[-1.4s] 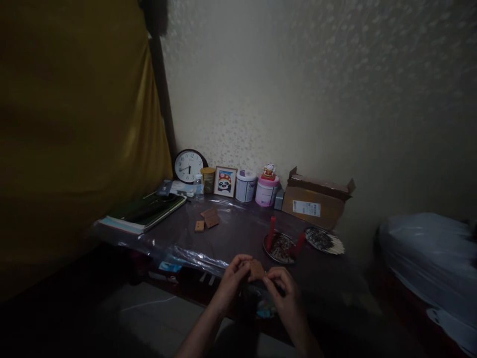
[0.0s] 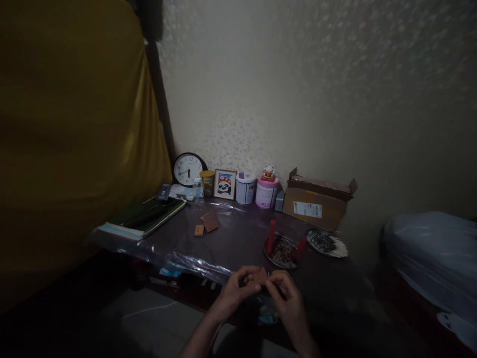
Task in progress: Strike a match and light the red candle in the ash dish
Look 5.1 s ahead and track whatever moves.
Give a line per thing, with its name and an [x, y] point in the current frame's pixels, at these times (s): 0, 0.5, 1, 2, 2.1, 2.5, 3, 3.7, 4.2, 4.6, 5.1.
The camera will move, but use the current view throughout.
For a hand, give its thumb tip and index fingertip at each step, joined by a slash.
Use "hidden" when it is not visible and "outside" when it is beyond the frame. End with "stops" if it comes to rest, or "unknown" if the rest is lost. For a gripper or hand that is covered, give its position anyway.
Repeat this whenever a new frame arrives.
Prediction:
small brown matchbox: [260, 276] [258, 273] [257, 272] [255, 267] [254, 264] [256, 266] [258, 267] [260, 269] [256, 280] [256, 290] [257, 296]
wooden matchstick: hidden [280, 268] [281, 264] [279, 266] [279, 265] [279, 266] [270, 267] [268, 268] [267, 277] [266, 290] [267, 294]
left hand: [261, 288]/[260, 271] [256, 281]/[256, 270] [254, 278]/[256, 269] [249, 271]/[252, 264] [247, 269]/[250, 263] [250, 269]/[253, 264] [253, 273]/[255, 265] [253, 272]/[254, 267] [249, 284]/[252, 281] [249, 297]/[251, 290] [250, 303]/[251, 297]
right hand: [267, 282]/[270, 285] [276, 274]/[276, 279] [278, 269]/[280, 260] [285, 266]/[283, 268] [286, 266]/[285, 268] [287, 266]/[284, 268] [275, 270]/[273, 269] [274, 274]/[270, 272] [277, 283]/[272, 279] [277, 300]/[271, 295] [278, 308]/[270, 301]

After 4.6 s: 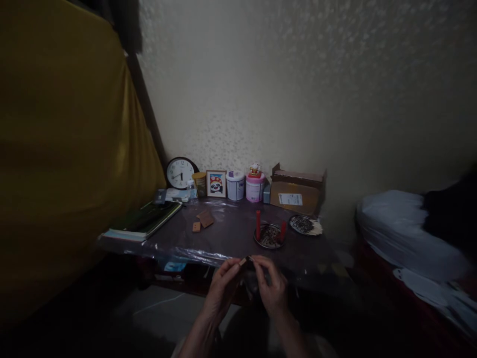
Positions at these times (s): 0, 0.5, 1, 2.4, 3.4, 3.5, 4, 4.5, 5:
small brown matchbox: [244, 262] [243, 264] [244, 264] [217, 281] stops
wooden matchstick: [250, 260] [251, 261] hidden [269, 244] [270, 236] [271, 235] [270, 233] stops
left hand: [238, 266]/[240, 262] [238, 269]/[239, 266] [237, 269]/[239, 266] [212, 283]/[214, 281] stops
right hand: [259, 265]/[254, 262] [258, 270]/[253, 265] [260, 270]/[253, 266] [277, 248]/[274, 248] [277, 238]/[277, 237] stops

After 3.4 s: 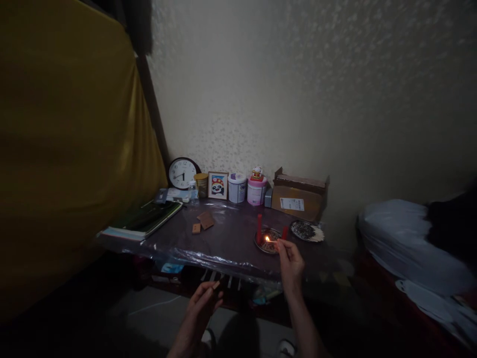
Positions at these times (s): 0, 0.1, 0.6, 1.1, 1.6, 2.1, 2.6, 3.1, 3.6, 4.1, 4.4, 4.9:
wooden matchstick: [272, 241] [272, 241] [271, 237] [270, 235] [270, 237] [275, 235] [270, 235] [274, 224] [270, 220] [269, 216] [272, 211] [267, 211]
right hand: [279, 243]/[279, 243] [279, 242]/[279, 242] [279, 241]/[279, 240] [276, 242]/[278, 241] [277, 242]/[278, 242] [283, 240]/[283, 239] [278, 239]/[278, 239] [281, 226]/[280, 229] [276, 222]/[276, 225] [276, 219]/[275, 221] [278, 214]/[277, 217] [274, 213]/[273, 217]

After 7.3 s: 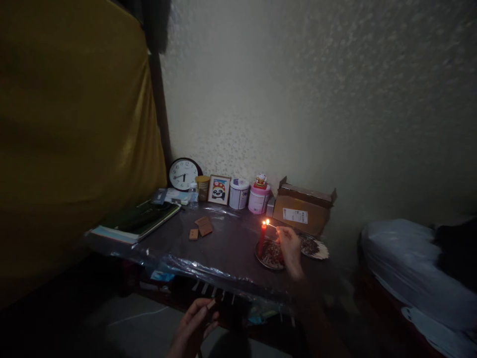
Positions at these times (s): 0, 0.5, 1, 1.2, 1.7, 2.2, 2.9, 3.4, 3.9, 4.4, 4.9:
small brown matchbox: [211, 304] [210, 304] [210, 304] [210, 306] [210, 306] [212, 304] [215, 302] [220, 307] [227, 312] [227, 317] [229, 315]
wooden matchstick: [272, 226] [267, 238] [267, 256] [270, 266] [312, 272] [322, 259] hidden hidden hidden hidden hidden
right hand: [277, 228]/[277, 231] [283, 235]/[285, 242] [273, 255]/[274, 262] [277, 262]/[278, 270] [317, 274]/[318, 275] [327, 260]/[326, 263] [319, 257]/[317, 259] [321, 258]/[317, 259] [234, 308]/[234, 307] [232, 315]/[232, 315] [232, 314]/[230, 312]

